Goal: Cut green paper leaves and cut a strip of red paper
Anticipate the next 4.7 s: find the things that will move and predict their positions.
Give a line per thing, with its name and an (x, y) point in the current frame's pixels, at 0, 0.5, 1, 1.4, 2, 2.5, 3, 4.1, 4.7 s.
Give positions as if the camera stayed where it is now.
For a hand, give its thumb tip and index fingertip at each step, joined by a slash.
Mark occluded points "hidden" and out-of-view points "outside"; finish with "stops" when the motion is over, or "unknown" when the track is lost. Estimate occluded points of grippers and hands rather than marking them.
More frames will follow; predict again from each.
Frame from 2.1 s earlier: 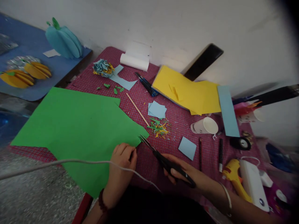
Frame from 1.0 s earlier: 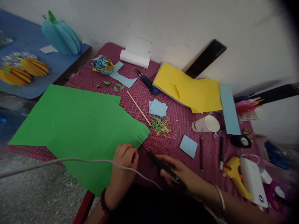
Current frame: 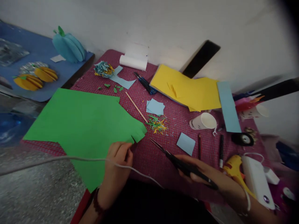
black-handled scissors: (178, 162) (184, 163) (162, 167) (157, 167) (147, 166) (144, 165) (142, 163) (142, 164) (182, 178)
large green paper sheet: (99, 137) (111, 133) (105, 129) (104, 131) (103, 132) (103, 132) (103, 130) (96, 133) (117, 140)
left hand: (128, 148)/(133, 146) (112, 163)/(115, 161) (96, 160)/(97, 157) (102, 162)/(93, 149) (113, 161)/(94, 148) (105, 167)/(95, 162) (112, 157)/(113, 160) (99, 160)/(105, 168) (125, 161)/(120, 177)
right hand: (187, 177)/(171, 160) (192, 176)/(175, 157) (167, 178)/(157, 166) (165, 179)/(152, 167) (155, 176)/(145, 168) (151, 173)/(141, 167) (147, 172)/(140, 167) (146, 172)/(140, 165) (205, 196)/(175, 176)

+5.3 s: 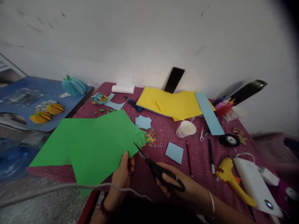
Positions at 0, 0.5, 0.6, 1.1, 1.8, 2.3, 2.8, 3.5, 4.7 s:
black-handled scissors: (155, 167) (151, 165) (152, 166) (152, 166) (149, 173) (150, 170) stops
large green paper sheet: (103, 148) (105, 149) (106, 149) (109, 148) (86, 136) (108, 134) (99, 137) (86, 142) (86, 142)
small stack of green paper strips: hidden hidden hidden hidden (123, 140) (133, 150) (137, 157) (150, 147) (154, 147)
left hand: (129, 149)/(133, 163) (132, 154)/(135, 166) (131, 153)/(135, 166) (134, 150)/(136, 164) (112, 153)/(109, 159) (119, 156)/(116, 167) unknown
right hand: (162, 177)/(153, 174) (156, 174)/(149, 170) (156, 175)/(148, 169) (155, 175)/(148, 170) (159, 182)/(153, 175) (149, 162)/(147, 153) (141, 148)/(142, 148) (154, 146)/(150, 140) (160, 148)/(153, 141)

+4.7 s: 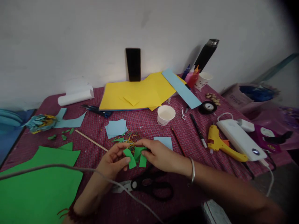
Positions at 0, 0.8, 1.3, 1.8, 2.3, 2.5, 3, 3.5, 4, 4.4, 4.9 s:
small stack of green paper strips: (135, 156) (138, 166) (135, 161) (135, 164) (137, 166) (136, 165) (136, 156) (138, 155) (134, 155) (131, 158) (130, 160)
left hand: (132, 158)/(130, 148) (136, 161)/(130, 167) (135, 158)/(131, 166) (136, 158)/(131, 171) (137, 159)/(132, 172) (135, 155)/(132, 169) (130, 157)/(131, 151) (128, 163)/(135, 153) (132, 162)/(132, 145) (134, 162)/(133, 150) (131, 161)/(133, 162)
right hand: (144, 153)/(133, 149) (139, 158)/(142, 160) (136, 156)/(140, 156) (136, 158)/(139, 158) (136, 158)/(138, 157) (136, 156)/(139, 157) (138, 147)/(142, 148) (141, 144)/(138, 147) (139, 153)/(137, 148) (138, 157)/(134, 152) (137, 161)/(130, 151)

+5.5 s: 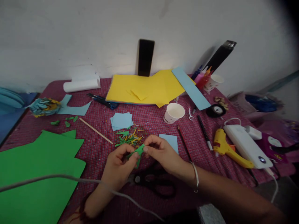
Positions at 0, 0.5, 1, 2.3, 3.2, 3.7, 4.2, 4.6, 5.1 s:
small stack of green paper strips: (137, 151) (139, 150) (140, 150) (141, 157) (145, 156) (141, 153) (141, 155) (138, 148) (121, 147)
left hand: (138, 152)/(135, 160) (146, 161)/(143, 146) (143, 153)/(139, 147) (135, 158)/(133, 162) (142, 157)/(138, 165) (137, 155)/(135, 163) (131, 160)/(134, 158) (144, 153)/(139, 148) (128, 147)/(122, 147)
right hand: (142, 149)/(146, 149) (144, 151)/(146, 146) (143, 152)/(146, 149) (146, 156)/(148, 155) (143, 156)/(143, 155) (145, 150)/(149, 153) (144, 152)/(150, 155) (146, 149)/(147, 153) (159, 179)/(150, 168)

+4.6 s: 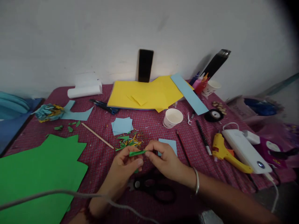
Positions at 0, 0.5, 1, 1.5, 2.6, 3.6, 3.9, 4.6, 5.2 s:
black-handled scissors: (145, 185) (146, 187) (147, 184) (168, 159) (146, 159) (146, 159) (145, 160) (148, 158) (149, 162)
small stack of green paper strips: (137, 153) (122, 152) (112, 148) (103, 137) (114, 144) (116, 142) (116, 142) (114, 140) (120, 144)
left hand: (143, 158)/(138, 154) (127, 152)/(122, 152) (120, 151)/(114, 149) (109, 139)/(105, 140) (122, 143)/(118, 145) (121, 142)/(120, 145) (122, 142)/(120, 145) (121, 141)/(119, 143) (126, 146)/(124, 148)
right hand: (146, 154)/(146, 159) (158, 184)/(149, 173) (164, 185)/(148, 175) (178, 181)/(161, 148) (153, 170)/(140, 150) (150, 169)/(140, 151) (150, 171)/(140, 153) (154, 169)/(143, 151) (154, 175)/(142, 155)

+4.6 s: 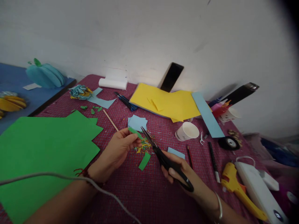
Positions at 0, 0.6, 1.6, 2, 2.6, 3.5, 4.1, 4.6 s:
black-handled scissors: (163, 159) (162, 163) (163, 164) (165, 164) (165, 165) (167, 166) (164, 165) (163, 166)
small stack of green paper strips: (135, 132) (138, 138) (137, 137) (137, 137) (137, 137) (138, 136) (138, 135) (139, 138)
left hand: (141, 135)/(138, 136) (143, 141)/(140, 143) (142, 141)/(139, 141) (141, 141)/(138, 141) (141, 142)/(137, 142) (142, 141)/(138, 142) (141, 137)/(136, 142) (143, 139)/(137, 144)
right hand: (167, 171)/(155, 151) (165, 177)/(154, 156) (166, 178)/(154, 156) (166, 180)/(156, 156) (165, 179)/(155, 156) (164, 177)/(155, 155) (163, 179)/(154, 156) (161, 178)/(154, 156)

